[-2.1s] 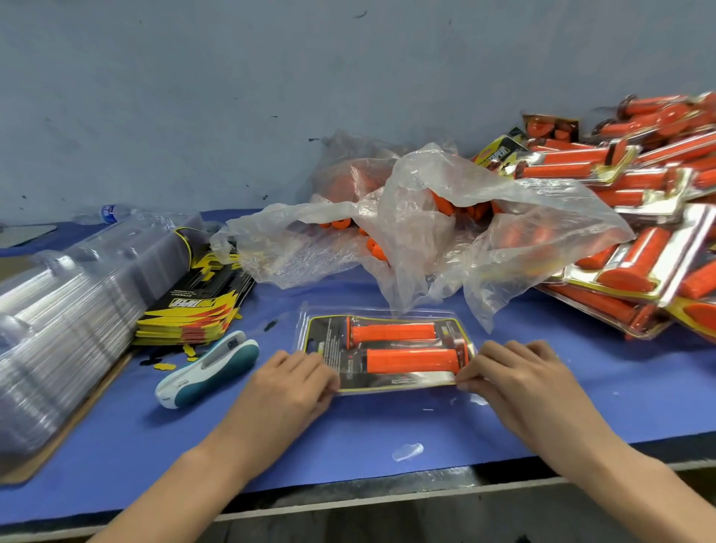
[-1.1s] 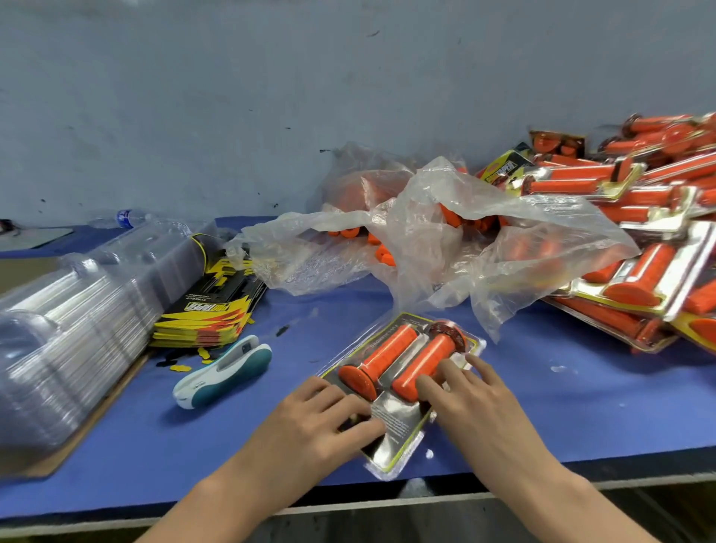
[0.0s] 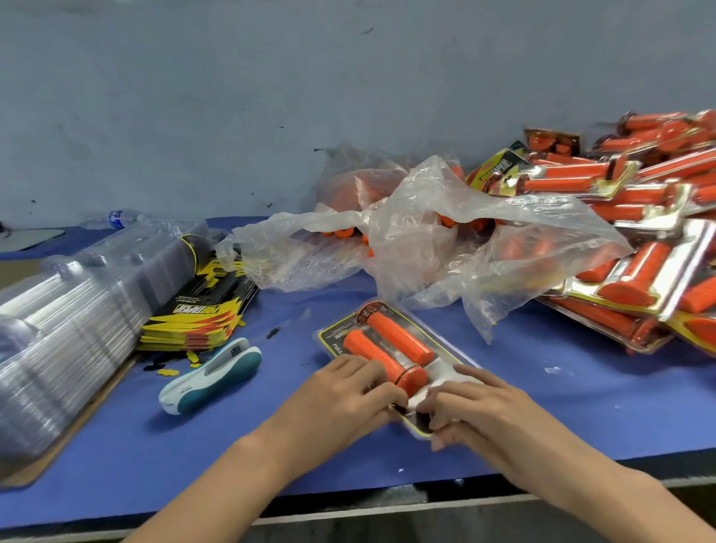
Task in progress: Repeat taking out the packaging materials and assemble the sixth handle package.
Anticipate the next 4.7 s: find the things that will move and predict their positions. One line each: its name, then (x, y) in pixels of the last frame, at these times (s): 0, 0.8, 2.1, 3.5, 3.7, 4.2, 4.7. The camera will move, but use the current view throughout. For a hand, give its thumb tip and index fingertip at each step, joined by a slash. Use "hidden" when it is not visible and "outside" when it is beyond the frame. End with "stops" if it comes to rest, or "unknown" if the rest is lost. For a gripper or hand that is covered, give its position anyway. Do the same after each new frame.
blister package of orange handle grips: (397, 364) (407, 351) (399, 351) (363, 365) (362, 372) (366, 361) (393, 372)
left hand: (394, 404)/(393, 399) (352, 373)/(353, 376) (339, 395)/(334, 399) (315, 404)/(324, 398) (313, 394)/(321, 397) (335, 397)/(339, 399) (348, 424)/(348, 418)
right hand: (433, 428)/(437, 431) (480, 384)/(474, 380) (412, 378)/(414, 391) (386, 437)/(381, 406) (427, 414)/(400, 395) (442, 395)/(427, 400) (416, 427)/(397, 424)

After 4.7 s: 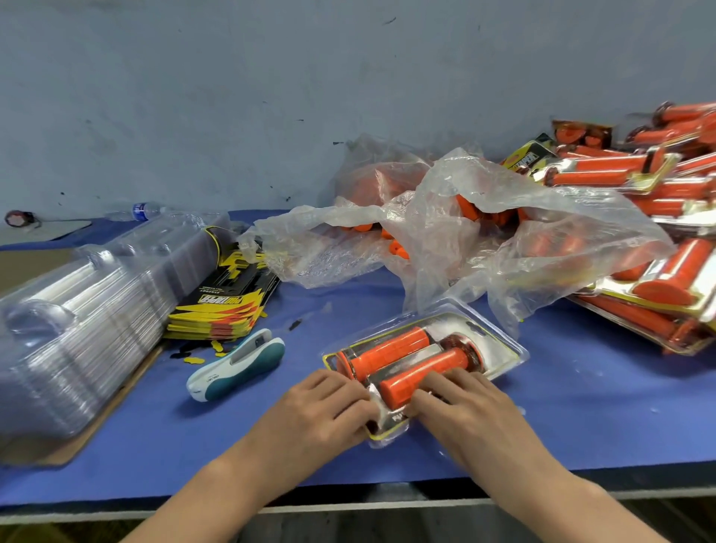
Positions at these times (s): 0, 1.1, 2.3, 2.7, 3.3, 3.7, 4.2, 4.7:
blister package of orange handle grips: (420, 367) (421, 365) (410, 352) (421, 360) (424, 356) (430, 361) (426, 359) (419, 349)
left hand: (375, 417)/(375, 411) (385, 423)/(360, 416) (396, 405)/(371, 412) (397, 406)/(394, 409) (439, 403)/(453, 407) (386, 379)/(389, 383) (353, 371)/(349, 366) (408, 373)/(399, 380)
right hand: (442, 423)/(424, 419) (402, 438)/(404, 436) (431, 409)/(429, 410) (448, 411)/(444, 418) (463, 423)/(452, 409) (489, 418)/(486, 422) (477, 415)/(476, 416) (449, 405)/(455, 402)

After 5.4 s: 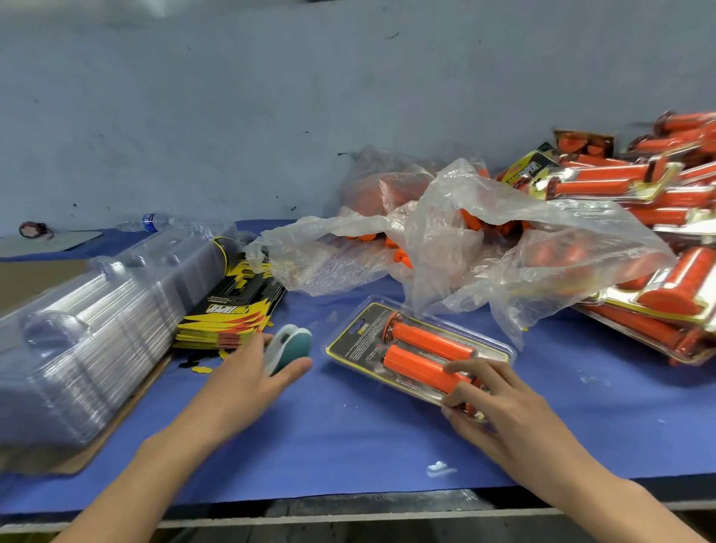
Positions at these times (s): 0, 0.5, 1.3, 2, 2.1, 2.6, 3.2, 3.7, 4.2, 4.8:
blister package of orange handle grips: (418, 358) (418, 354) (421, 352) (415, 353) (406, 361) (433, 374) (411, 390) (421, 391) (407, 354) (421, 350)
white and teal stapler: (280, 354) (389, 419) (403, 431) (239, 377) stops
left hand: (310, 359)/(280, 353) (418, 365)/(421, 418) (431, 373)/(433, 425) (353, 400)/(353, 350) (355, 409)/(371, 380) (355, 420)/(390, 398) (334, 398)/(362, 399) (415, 427)/(424, 415) (377, 377)/(376, 376) (391, 390)/(382, 389)
right hand: (447, 412)/(452, 413) (445, 412)/(448, 411) (436, 420)/(428, 376) (460, 395)/(446, 392) (465, 398)/(447, 399) (485, 415)/(472, 405) (473, 408)/(456, 407) (454, 373)/(450, 349) (396, 365)/(387, 345) (432, 390)/(411, 391)

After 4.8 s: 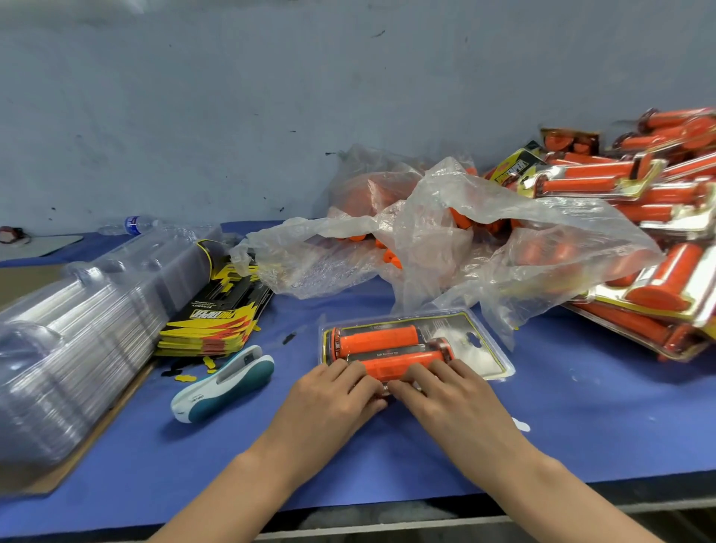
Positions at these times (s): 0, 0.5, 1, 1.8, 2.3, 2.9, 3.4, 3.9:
blister package of orange handle grips: (412, 353) (404, 356) (402, 357) (381, 355) (372, 364) (370, 368) (372, 369) (361, 365)
left hand: (382, 394)/(372, 393) (360, 393)/(348, 401) (364, 396)/(341, 399) (363, 400)/(366, 385) (349, 396)/(346, 398) (374, 415)/(403, 402) (372, 419)/(372, 415) (359, 411)/(353, 409)
right hand: (423, 394)/(402, 394) (441, 388)/(437, 396) (440, 380)/(459, 401) (429, 390)/(438, 401) (450, 401)/(426, 386) (447, 418)/(402, 379) (456, 401)/(455, 401) (456, 386)/(441, 397)

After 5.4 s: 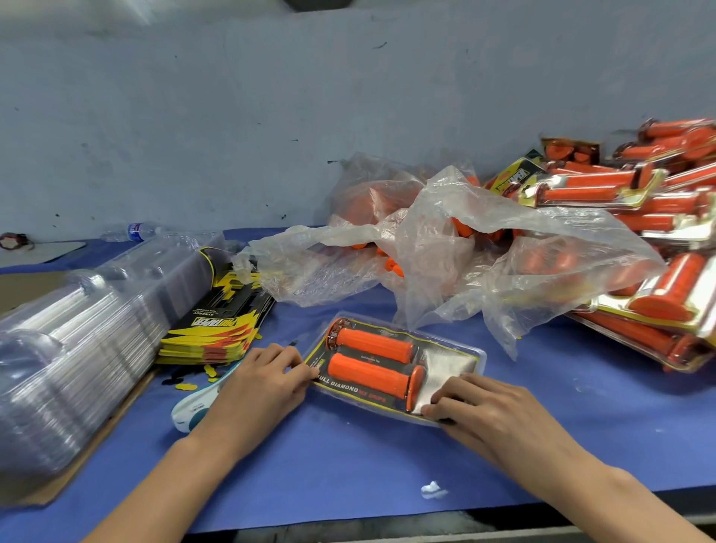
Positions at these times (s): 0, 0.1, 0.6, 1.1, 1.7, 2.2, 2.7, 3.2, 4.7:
blister package of orange handle grips: (392, 371) (392, 371) (385, 370) (384, 368) (385, 359) (387, 359) (386, 360) (386, 360) (417, 338)
white and teal stapler: (204, 405) (204, 405) (227, 390) (240, 382) (357, 463) (374, 436) (388, 432) (383, 442) (217, 391)
left hand: (303, 380)/(309, 376) (305, 378)/(305, 379) (361, 397)/(364, 400) (265, 402)/(248, 366) (377, 411)/(376, 460) (400, 378)/(402, 427) (418, 384)/(426, 427) (417, 391)/(423, 432) (360, 327)/(382, 355)
right hand: (440, 428)/(435, 423) (438, 430)/(434, 424) (424, 429)/(421, 420) (420, 423)/(419, 416) (420, 413)/(414, 404) (417, 414)/(417, 416) (415, 415)/(433, 423) (426, 431)/(412, 394) (482, 303)/(441, 301)

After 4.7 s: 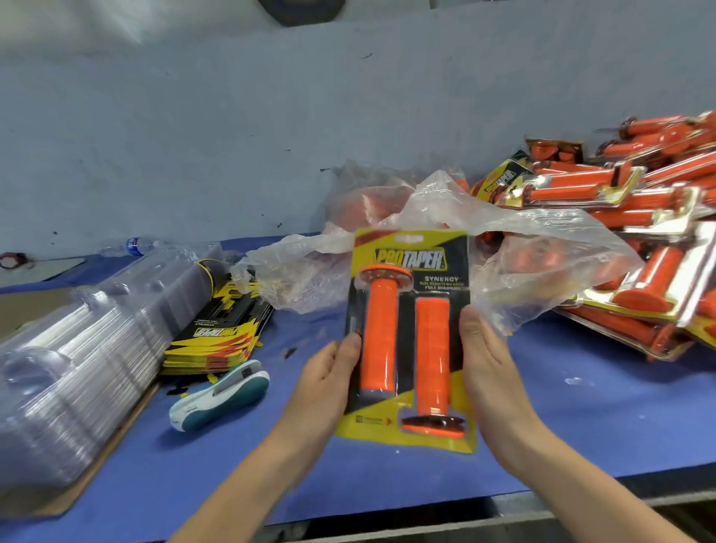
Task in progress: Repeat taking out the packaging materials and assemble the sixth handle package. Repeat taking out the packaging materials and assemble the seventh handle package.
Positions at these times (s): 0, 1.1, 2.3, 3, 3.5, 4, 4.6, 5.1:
blister package of orange handle grips: (408, 339) (381, 378) hidden hidden hidden hidden hidden hidden
empty clear plastic blister shell: (98, 312) (98, 312) (98, 312) (98, 312) (83, 327) (79, 329) (70, 321) (80, 327)
left hand: (354, 331)/(377, 357) (316, 313)/(353, 332) outside (131, 292)/(132, 293) (74, 349)/(57, 334) (33, 304)/(27, 297) (36, 329)/(29, 319) (31, 326)/(27, 320)
right hand: (466, 304)/(429, 303) (439, 325)/(463, 382) outside (254, 322)/(244, 316) (136, 353)/(123, 344) (60, 362)/(79, 341) outside (0, 387)/outside

